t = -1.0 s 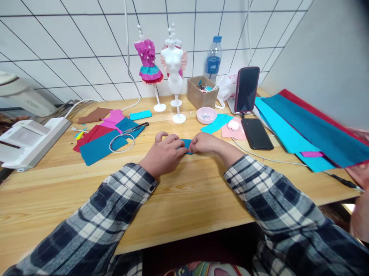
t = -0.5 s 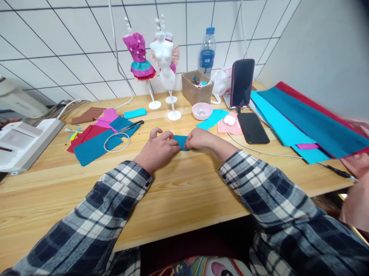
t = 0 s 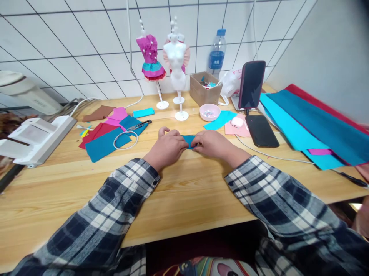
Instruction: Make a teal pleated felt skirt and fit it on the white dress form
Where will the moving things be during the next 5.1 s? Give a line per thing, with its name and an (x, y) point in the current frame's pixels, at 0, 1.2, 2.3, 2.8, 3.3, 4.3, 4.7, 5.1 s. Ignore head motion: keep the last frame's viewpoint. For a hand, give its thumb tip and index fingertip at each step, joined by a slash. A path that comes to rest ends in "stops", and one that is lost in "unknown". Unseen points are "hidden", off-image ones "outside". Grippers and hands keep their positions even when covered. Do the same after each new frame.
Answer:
small teal felt piece: (189, 141) (185, 161) (185, 155) (186, 157) (185, 157) (185, 154) (185, 154) (182, 153)
right hand: (194, 149)/(190, 148) (188, 150)/(188, 151) (204, 136)/(203, 138) (191, 144)/(190, 144) (191, 146)/(191, 146) (193, 142)/(190, 144) (192, 144)/(188, 144) (193, 145)/(186, 145)

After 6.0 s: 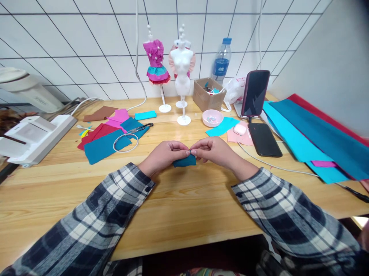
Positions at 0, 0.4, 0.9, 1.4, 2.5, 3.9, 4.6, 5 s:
small teal felt piece: (184, 160) (191, 165) (186, 162) (188, 161) (189, 163) (189, 158) (190, 134) (189, 148)
left hand: (194, 153)/(190, 154) (191, 154)/(190, 147) (187, 153)/(187, 154) (184, 153)/(185, 152) (184, 155)/(187, 160) (189, 154)/(184, 153) (183, 143)/(174, 120) (192, 159)/(189, 156)
right hand: (189, 152)/(191, 153) (192, 155)/(197, 155) (193, 151)/(193, 146) (195, 152)/(193, 152) (197, 153)/(193, 156) (191, 153)/(190, 148) (200, 137)/(198, 137) (195, 153)/(194, 153)

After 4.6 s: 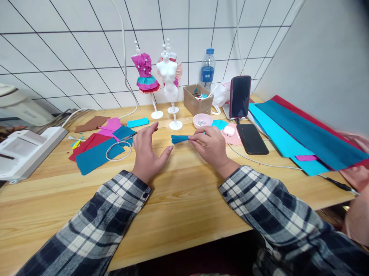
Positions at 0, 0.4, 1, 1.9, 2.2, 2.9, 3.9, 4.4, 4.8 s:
small teal felt piece: (181, 139) (182, 152) (182, 154) (182, 152) (184, 151) (181, 154) (184, 158) (184, 160) (184, 166)
left hand: (174, 148)/(164, 127) (184, 162)/(182, 160) (180, 159)/(180, 159) (181, 158)/(182, 162) (181, 156)/(183, 159) (186, 162)/(184, 154) (184, 157)/(182, 156) (183, 157)/(180, 158) (185, 158)/(184, 156)
right hand: (190, 140)/(189, 141) (188, 157)/(187, 157) (188, 159)/(186, 158) (190, 156)/(189, 157) (191, 156)/(188, 155) (190, 155)/(188, 156) (189, 155)/(190, 157) (185, 157)/(186, 158) (188, 159)/(189, 160)

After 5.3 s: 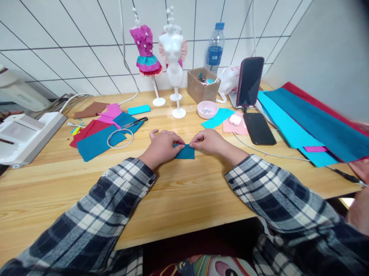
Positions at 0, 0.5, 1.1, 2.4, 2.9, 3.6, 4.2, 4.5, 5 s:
small teal felt piece: (185, 153) (186, 150) (187, 151) (185, 142) (183, 143) (185, 142) stops
right hand: (190, 145)/(190, 147) (194, 144)/(192, 145) (202, 144)/(195, 146) (188, 143)/(186, 136) (189, 138)/(189, 140) (192, 145)/(190, 145) (192, 145)/(191, 144) (193, 146)/(190, 144) (193, 142)/(194, 142)

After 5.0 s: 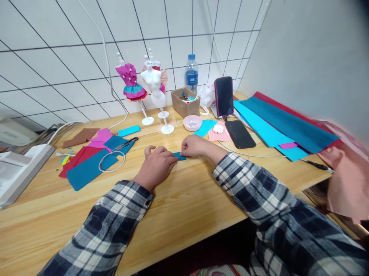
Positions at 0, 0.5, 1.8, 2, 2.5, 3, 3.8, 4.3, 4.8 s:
small teal felt piece: (178, 156) (177, 156) (176, 167) (175, 165) (176, 163) (175, 165) (170, 164) stops
thin white tape roll: (112, 161) (112, 161) (112, 161) (112, 161) (112, 161) (112, 161) (112, 161) (146, 153) (164, 166)
left hand: (176, 161)/(178, 163) (174, 158)/(175, 159) (177, 162)/(175, 164) (176, 161)/(176, 161) (173, 160)/(174, 161) (169, 165)/(176, 166) (113, 167)/(113, 166) (145, 164)/(144, 164) (163, 177)/(168, 177)
right hand: (184, 155)/(185, 155) (182, 158)/(178, 156) (179, 161)/(178, 160) (181, 160)/(180, 160) (181, 159)/(179, 159) (188, 159)/(182, 163) (190, 148)/(181, 150) (180, 153)/(168, 142) (171, 157)/(163, 152)

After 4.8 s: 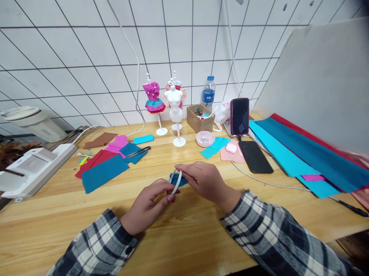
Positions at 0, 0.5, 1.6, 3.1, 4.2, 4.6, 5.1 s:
thin white tape roll: (176, 182) (162, 178) (161, 183) (138, 164) stops
left hand: (173, 194)/(178, 195) (170, 190)/(175, 188) (169, 188)/(171, 192) (168, 187)/(178, 186) (168, 187)/(172, 191) (168, 188)/(175, 191) (170, 189)/(174, 195)
right hand: (183, 173)/(175, 167) (172, 186)/(173, 175) (174, 184)/(172, 185) (176, 186)/(173, 185) (173, 187)/(170, 189) (174, 188)/(171, 188) (175, 187)/(174, 189)

